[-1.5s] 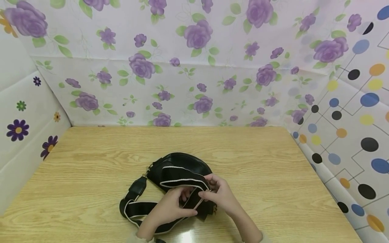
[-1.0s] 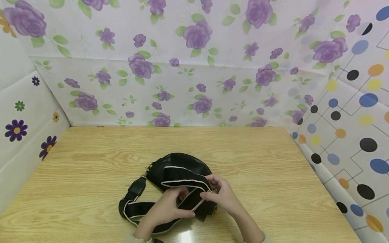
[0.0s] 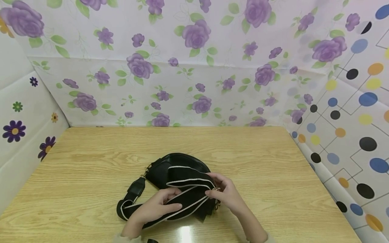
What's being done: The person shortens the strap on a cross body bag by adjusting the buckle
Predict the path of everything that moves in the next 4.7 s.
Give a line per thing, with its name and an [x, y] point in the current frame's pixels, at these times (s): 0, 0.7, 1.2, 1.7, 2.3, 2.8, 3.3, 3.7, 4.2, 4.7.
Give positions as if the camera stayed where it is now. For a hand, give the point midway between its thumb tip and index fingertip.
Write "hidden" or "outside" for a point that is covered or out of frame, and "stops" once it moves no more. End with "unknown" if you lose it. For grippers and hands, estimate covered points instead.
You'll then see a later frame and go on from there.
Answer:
black crossbody bag with white-edged strap: [185, 186] [186, 189] [187, 191] [188, 193] [188, 194] [189, 195] stops
left hand: [181, 200] [179, 195] [173, 195] [173, 195] [172, 196] [172, 197] [173, 207] [175, 208] [178, 209] [179, 209]
right hand: [203, 183] [206, 187] [208, 188] [210, 188] stops

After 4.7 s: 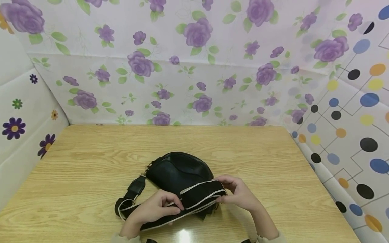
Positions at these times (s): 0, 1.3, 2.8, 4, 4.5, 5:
left hand: [179, 208] [173, 204] [169, 199] [193, 201] [197, 202] [196, 201]

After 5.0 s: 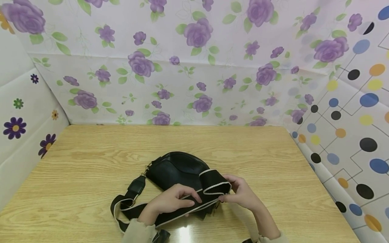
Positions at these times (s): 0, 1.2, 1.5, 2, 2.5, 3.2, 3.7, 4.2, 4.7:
black crossbody bag with white-edged strap: [196, 192] [199, 198] [197, 198] [196, 199] [195, 199] [192, 200] [191, 200] [191, 200] [194, 200]
left hand: [196, 200] [190, 201] [188, 202] [185, 202] [182, 202] [177, 204] [174, 205] [174, 206] [185, 205]

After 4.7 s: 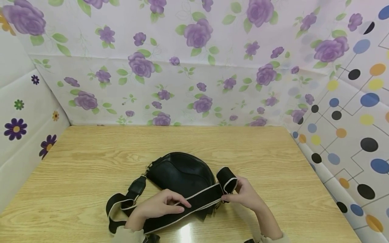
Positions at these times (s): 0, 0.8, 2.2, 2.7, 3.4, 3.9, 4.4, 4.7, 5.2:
black crossbody bag with white-edged strap: [194, 200] [203, 196] [199, 200] [196, 201] [191, 203] stops
left hand: [185, 206] [199, 204] [190, 207] [184, 209] [175, 210] [170, 210] [166, 212] stops

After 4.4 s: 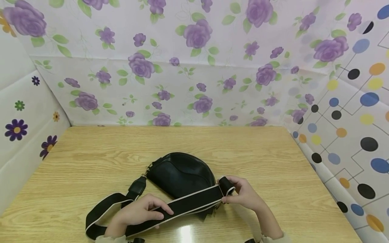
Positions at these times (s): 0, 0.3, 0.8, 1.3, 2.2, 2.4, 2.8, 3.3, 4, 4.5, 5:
black crossbody bag with white-edged strap: [188, 203] [188, 203] [189, 203] [189, 204] [198, 201] [198, 201] [197, 202] [195, 202] [191, 203] stops
left hand: [166, 212] [165, 212] [163, 213] [175, 212] [192, 207] [191, 207] [188, 208] [184, 209] [177, 211] [174, 211] [172, 211]

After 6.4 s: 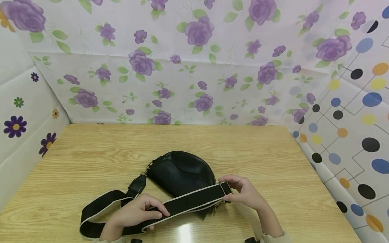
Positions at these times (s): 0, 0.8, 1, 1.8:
left hand: [164, 212] [158, 212] [157, 212] [154, 220]
right hand: [219, 186] [218, 189] [218, 192] [223, 217]

